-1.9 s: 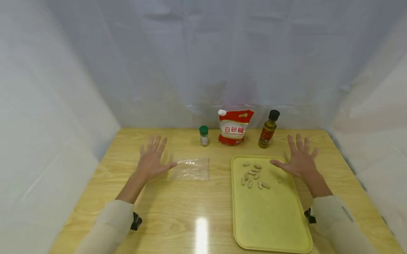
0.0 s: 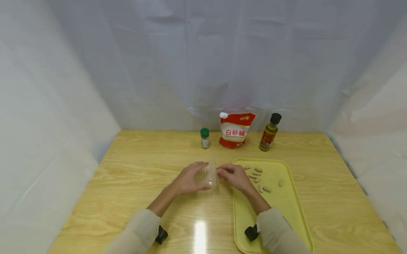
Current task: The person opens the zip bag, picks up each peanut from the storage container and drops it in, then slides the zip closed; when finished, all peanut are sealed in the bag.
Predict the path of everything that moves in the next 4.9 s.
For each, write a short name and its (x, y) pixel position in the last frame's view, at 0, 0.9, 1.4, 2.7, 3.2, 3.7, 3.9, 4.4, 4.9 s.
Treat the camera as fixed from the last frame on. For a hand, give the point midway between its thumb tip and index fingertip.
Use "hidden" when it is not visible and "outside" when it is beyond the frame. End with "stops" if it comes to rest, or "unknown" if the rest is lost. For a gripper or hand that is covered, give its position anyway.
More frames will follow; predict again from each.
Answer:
clear zip bag: (203, 176) (205, 177) (205, 180) (206, 184) (207, 186) (207, 184) stops
left hand: (204, 173) (206, 165) (209, 172) (208, 181) (210, 187) (211, 177) (211, 180) (209, 178) (207, 178)
right hand: (212, 168) (210, 174) (210, 175) (211, 180) (213, 182) (213, 182) (213, 182) (233, 168) (240, 165)

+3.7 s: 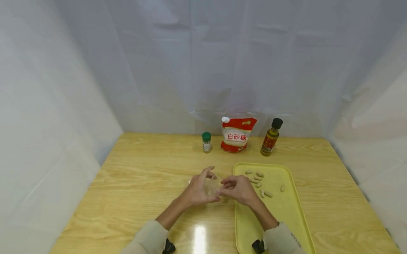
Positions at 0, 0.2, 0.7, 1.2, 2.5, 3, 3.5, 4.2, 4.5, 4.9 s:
peanut in shell: (249, 172) (249, 172) (248, 172) (248, 172) (229, 172) (215, 180) hidden hidden hidden hidden
right hand: (214, 186) (214, 186) (235, 173) (241, 169) (224, 171) (211, 177) (223, 172) (251, 168) (252, 172) (253, 172)

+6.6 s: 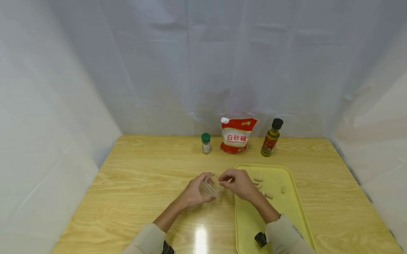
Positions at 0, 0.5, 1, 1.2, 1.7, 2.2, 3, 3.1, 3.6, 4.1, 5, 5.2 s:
peanut in shell: (258, 179) (258, 179) (258, 179) (258, 180) (256, 178) (247, 175) (218, 181) (217, 184) hidden hidden hidden hidden
right hand: (214, 181) (232, 177) (249, 174) (252, 176) (250, 175) (240, 173) (214, 181) (214, 181) (226, 177) (243, 175) stops

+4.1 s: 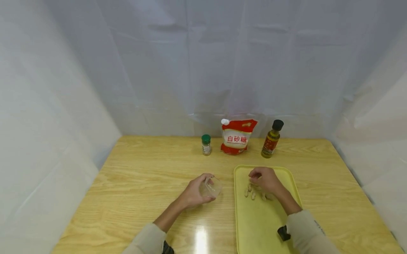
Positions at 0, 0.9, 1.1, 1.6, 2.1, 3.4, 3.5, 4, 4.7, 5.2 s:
peanut in shell: (254, 183) (254, 182) (252, 179) (232, 178) (215, 183) hidden hidden hidden hidden hidden
peanut in shell: (249, 188) (249, 188) (249, 188) (249, 188) (249, 188) (249, 188) (249, 188) (249, 188) (249, 180) (236, 179)
right hand: (243, 176) (248, 178) (245, 177) (226, 176) (211, 181) (242, 180) (242, 182) (241, 182) (242, 179) (230, 175)

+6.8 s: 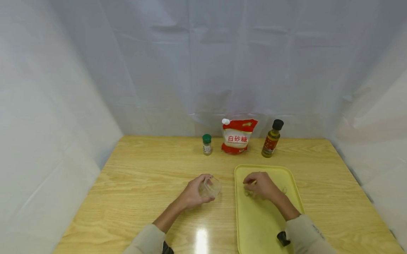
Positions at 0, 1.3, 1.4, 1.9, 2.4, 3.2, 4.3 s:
peanut in shell: (247, 192) (245, 189) (245, 188) (246, 188) (240, 184) (217, 185) hidden
right hand: (237, 183) (238, 184) (237, 183) (239, 184) (233, 181) (212, 180) (246, 177)

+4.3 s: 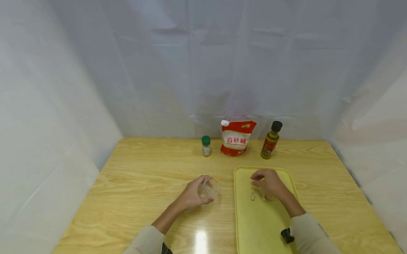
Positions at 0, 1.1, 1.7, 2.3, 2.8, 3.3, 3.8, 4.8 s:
peanut in shell: (259, 189) (254, 187) (233, 182) (213, 189) hidden hidden hidden hidden
peanut in shell: (253, 196) (253, 196) (253, 196) (253, 196) (253, 196) (253, 196) (253, 196) (237, 185)
right hand: (245, 179) (246, 182) (227, 180) (210, 185) (224, 184) (242, 186) (244, 194) (232, 183)

